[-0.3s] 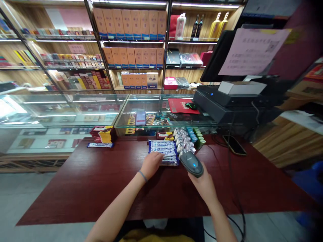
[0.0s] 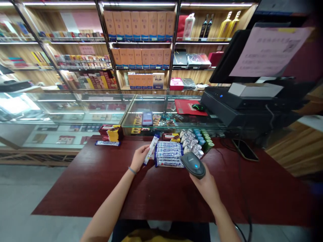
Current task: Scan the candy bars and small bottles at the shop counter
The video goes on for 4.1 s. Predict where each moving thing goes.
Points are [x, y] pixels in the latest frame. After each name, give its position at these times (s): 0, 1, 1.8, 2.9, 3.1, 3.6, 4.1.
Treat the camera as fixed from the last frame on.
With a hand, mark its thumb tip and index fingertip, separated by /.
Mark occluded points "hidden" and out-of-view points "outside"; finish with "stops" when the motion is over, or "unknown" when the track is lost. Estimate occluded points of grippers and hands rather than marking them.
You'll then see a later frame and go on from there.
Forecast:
dark gray barcode scanner: [193, 165] [172, 164] [174, 163] [202, 166] [202, 166] [197, 163] [169, 164]
blue and white candy bar: [151, 150] [128, 145] [106, 147] stops
blue and white candy bar: hidden hidden hidden [171, 153] [171, 153] [157, 145] [144, 150]
left hand: [151, 148]/[152, 146] [126, 147]/[128, 145] [105, 151]/[109, 149] [170, 156]/[171, 152] [169, 158]/[171, 153] [153, 146]/[156, 144] [143, 148]/[146, 147]
right hand: [190, 172]/[193, 164] [172, 172]/[172, 164] [172, 170]/[175, 162] [200, 174]/[203, 168] [200, 174]/[203, 168] [194, 170]/[198, 164] [170, 172]/[171, 160]

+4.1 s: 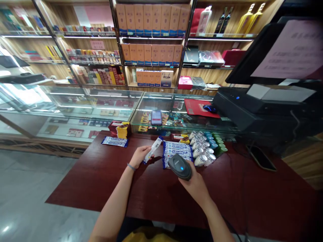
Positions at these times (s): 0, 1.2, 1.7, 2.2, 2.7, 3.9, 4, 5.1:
dark gray barcode scanner: [180, 167] [180, 165] [183, 164] [197, 166] [213, 173] [202, 168] [201, 168] [200, 166]
blue and white candy bar: [153, 150] [121, 149] [113, 148] stops
blue and white candy bar: hidden hidden hidden hidden [178, 149] [153, 166] [153, 166] [160, 147]
left hand: [153, 148]/[155, 147] [116, 153]/[120, 150] [107, 149]/[114, 147] [137, 148]/[141, 144] [177, 154]/[180, 151] [156, 150]/[156, 148] [155, 154]/[155, 151] [160, 154]/[157, 150]
right hand: [180, 175]/[182, 163] [179, 173]/[181, 164] [181, 172]/[184, 164] [194, 173]/[198, 162] [210, 181]/[213, 172] [200, 175]/[203, 165] [199, 175]/[202, 165] [196, 174]/[202, 162]

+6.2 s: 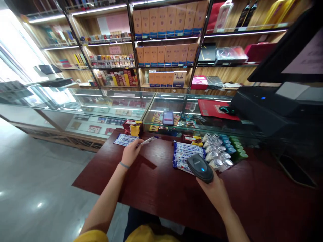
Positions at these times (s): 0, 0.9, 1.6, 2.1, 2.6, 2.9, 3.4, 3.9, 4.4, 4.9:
dark gray barcode scanner: [200, 168] [203, 167] [228, 178] [234, 182] [202, 169] [191, 168] [192, 166] [187, 164] [183, 163] [185, 163]
blue and white candy bar: [146, 142] [125, 147] [125, 147] [125, 147] [125, 147] [125, 147] [125, 147] hidden hidden hidden
blue and white candy bar: hidden hidden [193, 168] [197, 168] [167, 149] [167, 148] [161, 143] [127, 148] [126, 144] [127, 142]
left hand: [142, 145]/[144, 143] [121, 151]/[124, 149] [189, 169]/[193, 163] [194, 169]/[196, 166] [168, 147]/[169, 150] [166, 147]/[168, 151] [163, 145]/[162, 142] [123, 150]/[128, 147] [121, 148]/[127, 145] [123, 145]/[128, 141]
right hand: [198, 175]/[201, 168] [199, 173]/[203, 166] [224, 187]/[227, 178] [231, 190]/[235, 185] [201, 178]/[204, 166] [191, 175]/[191, 166] [193, 175]/[195, 166] [186, 172]/[189, 164] [182, 170]/[185, 163] [183, 169]/[186, 163]

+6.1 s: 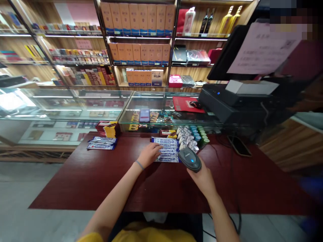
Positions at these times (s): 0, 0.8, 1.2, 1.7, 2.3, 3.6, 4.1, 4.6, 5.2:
dark gray barcode scanner: [190, 159] [190, 158] [184, 156] [167, 158] [167, 157] [162, 155] [170, 154] [188, 156] [194, 157]
blue and white candy bar: [165, 147] [159, 141] [144, 142] [146, 145] [143, 145] [104, 141] [98, 140] hidden hidden
left hand: [161, 153]/[164, 148] [156, 145]/[156, 140] [145, 142]/[148, 141] [145, 147]/[147, 148] [144, 144]/[144, 144] [98, 143]/[106, 136] [113, 140]/[117, 138] [158, 143]/[161, 139] [163, 144]/[166, 142]
right hand: [188, 167]/[191, 159] [189, 165]/[191, 160] [182, 163]/[186, 154] [168, 165]/[169, 157] [167, 165]/[169, 157] [161, 161]/[164, 154] [168, 161]/[171, 154] [186, 163]/[189, 154] [193, 165]/[195, 159]

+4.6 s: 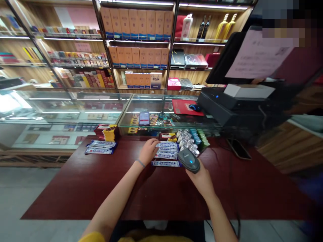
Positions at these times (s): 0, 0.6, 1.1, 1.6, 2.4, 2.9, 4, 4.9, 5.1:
dark gray barcode scanner: [189, 160] [195, 162] [184, 159] [170, 161] [167, 160] [162, 159] [178, 161] [189, 166] [184, 164]
blue and white candy bar: [166, 145] [166, 143] [147, 147] [147, 147] [113, 145] [98, 151] [96, 157] stops
blue and white candy bar: [166, 163] [166, 163] [166, 163] [166, 163] [166, 163] [166, 163] [166, 163] [164, 154] [150, 152]
left hand: [158, 147]/[161, 143] [163, 148]/[166, 146] [147, 148]/[149, 146] [146, 149]/[148, 148] [109, 150]/[113, 143] [94, 155]/[100, 149] [129, 153]/[132, 146] [158, 157]/[159, 160] [150, 151]/[152, 152]
right hand: [187, 167]/[190, 158] [195, 169]/[197, 163] [183, 166]/[186, 157] [169, 168]/[170, 160] [166, 167]/[168, 160] [161, 166]/[164, 159] [177, 168]/[178, 162] [189, 173]/[188, 165] [184, 171]/[185, 162]

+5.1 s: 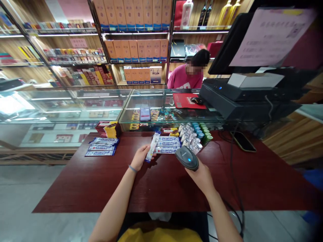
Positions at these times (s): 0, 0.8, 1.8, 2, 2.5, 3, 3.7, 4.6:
dark gray barcode scanner: [187, 158] [174, 157] [159, 154] [160, 153] [163, 153] [180, 154] [190, 156] [175, 154]
blue and white candy bar: [152, 147] [150, 145] [106, 142] [107, 141] [105, 142] [104, 140] stops
blue and white candy bar: hidden hidden hidden hidden hidden [165, 138] [167, 139] [151, 142]
left hand: [152, 146]/[154, 147] [149, 144]/[150, 144] [100, 143]/[104, 139] [101, 142]/[106, 137] [103, 143]/[107, 138] [143, 143]/[145, 137] [166, 146]/[168, 143] [150, 142]/[152, 142]
right hand: [187, 165]/[187, 156] [174, 164]/[176, 157] [159, 160]/[161, 152] [160, 159]/[161, 151] [163, 160]/[165, 152] [180, 161]/[182, 153] [191, 164]/[192, 153] [176, 161]/[178, 150]

